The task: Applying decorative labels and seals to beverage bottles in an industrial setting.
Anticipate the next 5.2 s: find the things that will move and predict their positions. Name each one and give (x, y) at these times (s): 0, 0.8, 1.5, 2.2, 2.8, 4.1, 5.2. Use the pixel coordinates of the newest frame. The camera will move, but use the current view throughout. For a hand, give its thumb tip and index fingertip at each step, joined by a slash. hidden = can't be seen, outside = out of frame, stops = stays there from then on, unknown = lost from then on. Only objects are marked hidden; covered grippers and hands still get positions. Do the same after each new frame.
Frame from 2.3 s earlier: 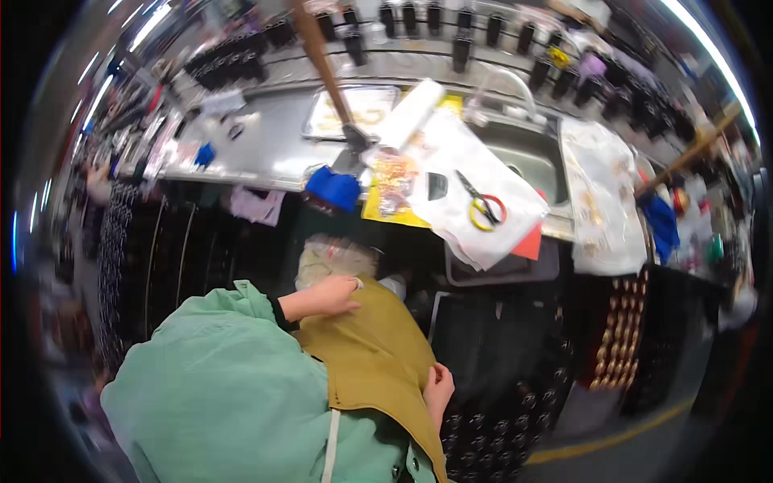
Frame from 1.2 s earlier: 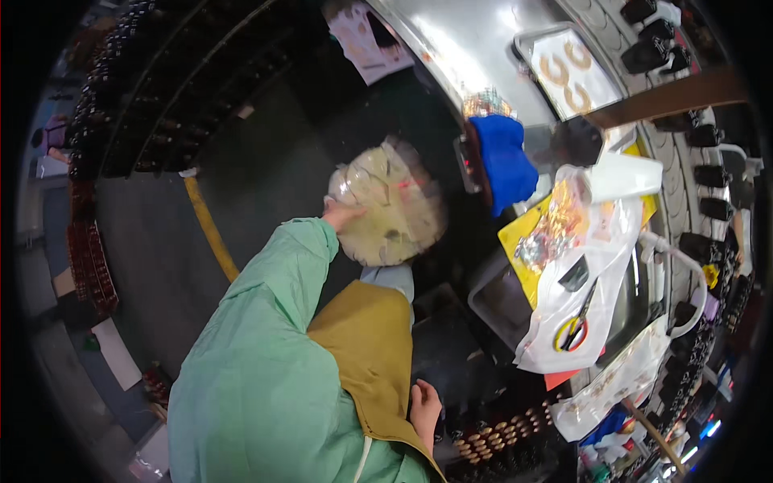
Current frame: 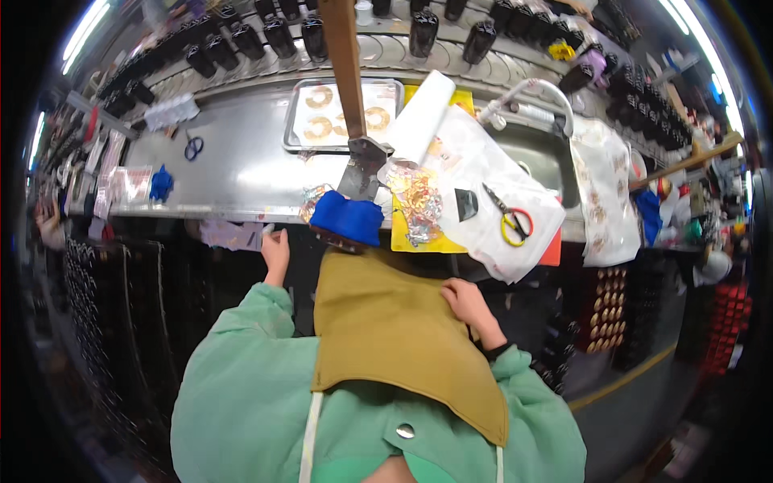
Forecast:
stack of glossy white sheets: (489, 199) (489, 199) (489, 199) (489, 199) (489, 199) (489, 199) (482, 178)
clear and gold decal scraps: (417, 203) (414, 197) (437, 185) (424, 224) (406, 214) (456, 291) hidden
clear and gold decal film: hidden hidden (412, 232) (412, 232) (412, 232) (412, 232) (434, 218)
left hand: (283, 234)/(272, 233) (310, 204)/(302, 180) (306, 180)/(297, 166) (306, 195)/(310, 180) (310, 199)/(304, 190) (398, 222)/(392, 202) (411, 208)/(414, 204)
right hand: (444, 291)/(446, 287) (421, 217)/(444, 200) (451, 213)/(455, 196) (444, 244)/(450, 231) (433, 225)/(432, 218) (462, 299)/(466, 288) (521, 231)/(520, 223)

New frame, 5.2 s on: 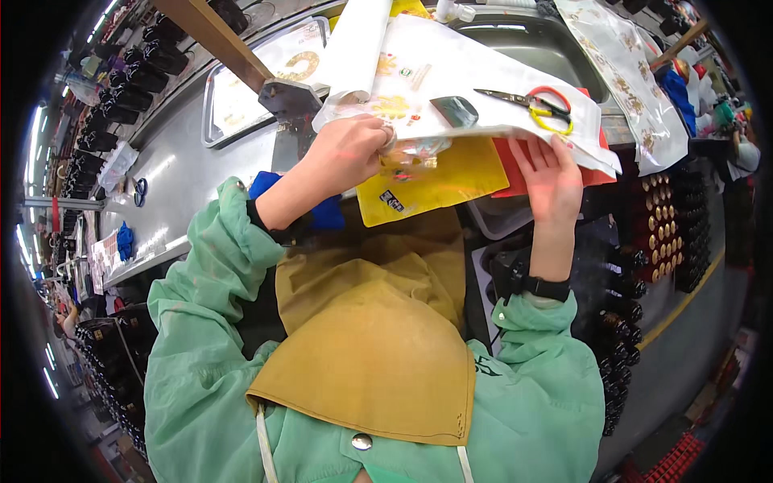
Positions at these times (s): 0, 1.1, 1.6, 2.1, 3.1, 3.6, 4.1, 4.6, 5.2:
red and yellow scissors: (535, 105) hidden hidden (559, 69) outside hidden outside outside hidden
stack of glossy white sheets: (471, 87) (475, 113) stops
clear and gold decal film: (411, 157) (417, 238) (357, 154) (382, 152) (373, 53) (328, 115) (317, 89) (314, 90) (325, 75)
left hand: (373, 155)/(377, 148) (382, 216)/(387, 206) (347, 160)/(353, 137) (348, 147)/(385, 129) (348, 37)/(367, 35) (298, 94)/(311, 92) (300, 67)/(312, 73) (300, 71)/(302, 77) (305, 50)/(311, 59)
right hand: (555, 140)/(549, 129) (542, 51)/(539, 47) (530, 77)/(526, 75) (572, 74)/(567, 70) outside unknown

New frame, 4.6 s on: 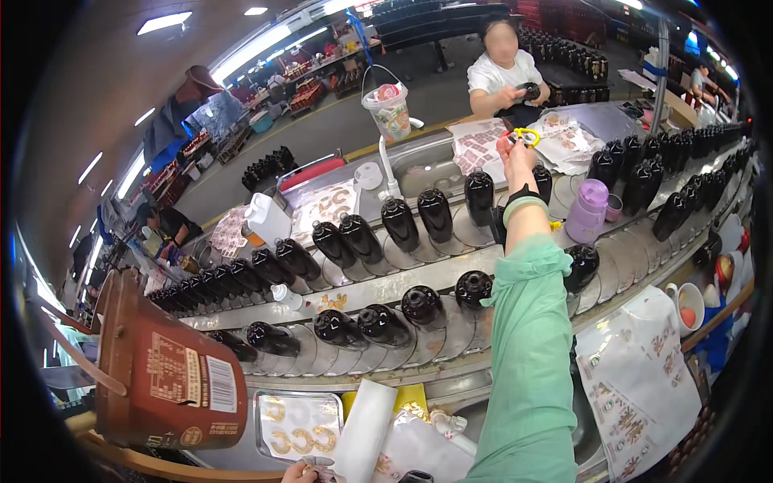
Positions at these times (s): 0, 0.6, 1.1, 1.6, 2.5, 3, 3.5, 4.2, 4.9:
red and yellow scissors: (519, 140) (489, 125) hidden hidden hidden hidden hidden hidden hidden
rolled white sheet: (366, 429) (366, 429) (366, 429) (366, 429) (366, 429) (366, 429) (366, 429) (366, 429) (339, 421)
clear and gold decal film: (326, 475) (328, 480) (338, 481) outside outside outside outside hidden hidden
left hand: (317, 461)/(322, 456) (314, 463)/(323, 457) outside/(346, 459) outside outside outside outside outside (331, 452)/(328, 426)
right hand: (518, 139)/(516, 137) (476, 134)/(481, 135) (369, 434)/(365, 418) outside outside outside outside unknown

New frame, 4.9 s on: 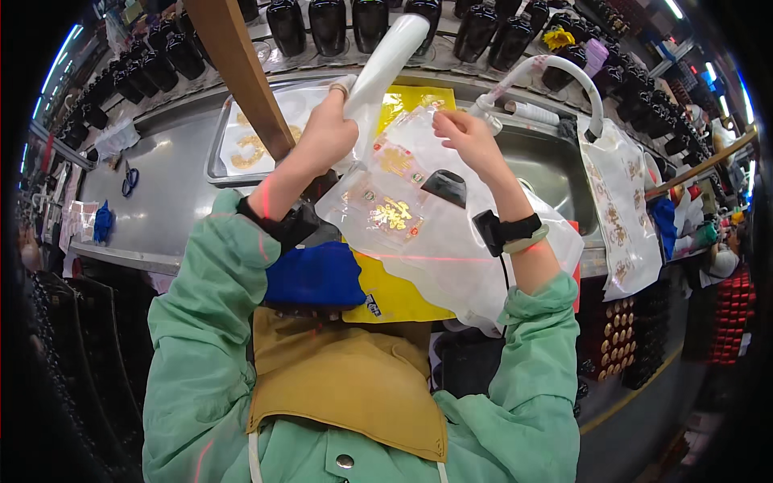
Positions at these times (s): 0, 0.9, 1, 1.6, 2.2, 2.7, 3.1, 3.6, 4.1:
stack of glossy white sheets: (453, 229) (453, 229) (453, 229) (470, 225) (474, 225) (459, 221) (444, 220) (473, 207) (461, 201)
black squeegee card: (444, 187) (444, 187) (444, 187) (444, 187) (444, 187) (444, 187) (455, 152) hidden hidden
left hand: (352, 123)/(356, 87) (385, 155)/(370, 125) (388, 155)/(371, 127) (386, 148)/(377, 136) (412, 141)/(404, 134) (391, 126)/(385, 103) (339, 221)/(337, 190) (366, 181)/(361, 161) (369, 183)/(364, 163)
right hand: (436, 120)/(436, 115) (578, 319)/(583, 317) (575, 313)/(578, 310) (548, 290)/(553, 299) (553, 295)/(553, 284) (530, 295)/(547, 286) (450, 158)/(452, 138) (396, 223)/(399, 213) (379, 223)/(378, 221)

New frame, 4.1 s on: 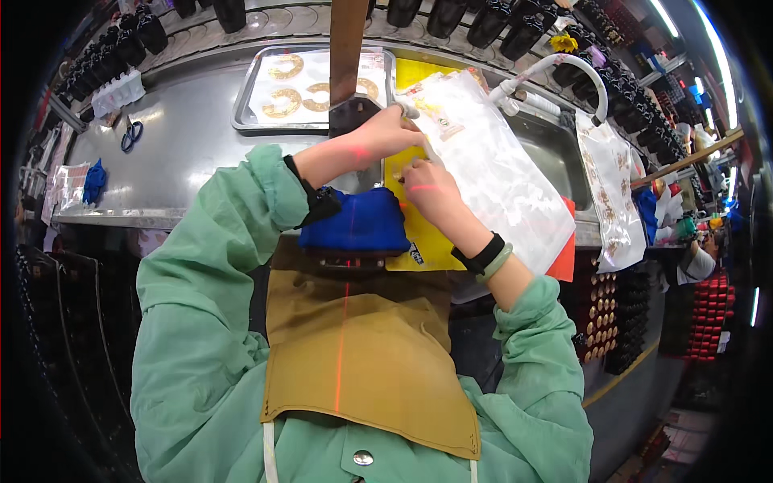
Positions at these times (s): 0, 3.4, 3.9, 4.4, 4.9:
stack of glossy white sheets: (489, 169) (473, 173) stops
black squeegee card: hidden (531, 429) (530, 457) (545, 444) hidden
right hand: (414, 184)/(413, 183) (547, 425)/(553, 434) (544, 456)/(542, 470) (565, 441)/(567, 436) (583, 197)/(575, 190)

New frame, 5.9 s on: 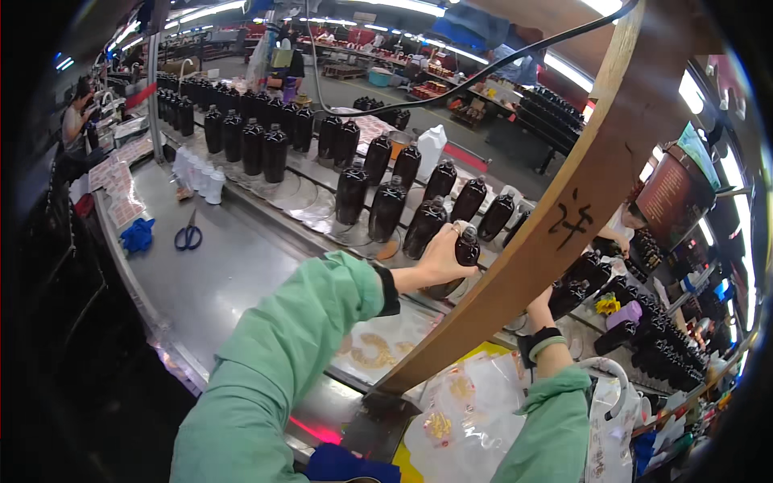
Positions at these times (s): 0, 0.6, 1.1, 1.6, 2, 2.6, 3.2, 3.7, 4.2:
glossy dark bottle: (457, 260) (242, 328) (233, 331) stops
glossy dark bottle: (498, 342) outside outside (369, 479) (375, 462) (378, 464) (383, 456) (379, 454) (377, 456)
gold and red decal: (461, 388) (461, 388) (461, 388) (461, 388) (461, 388) (461, 388) (480, 427) (486, 422) (486, 423)
left hand: (470, 267)/(462, 231) (259, 335)/(248, 291) outside/(351, 416) (390, 457)/(383, 426) (350, 417)/(354, 394) (367, 475)/(359, 437) (364, 477)/(359, 431) (360, 477)/(353, 430) (359, 476)/(354, 425)
right hand: (522, 270)/(525, 273) (490, 449)/(494, 447) (408, 456)/(411, 455) (396, 456)/(411, 433) (405, 462)/(422, 435) (431, 475)/(433, 452) (498, 430)/(502, 428) (544, 407)/(541, 415) (513, 410)/(528, 403)

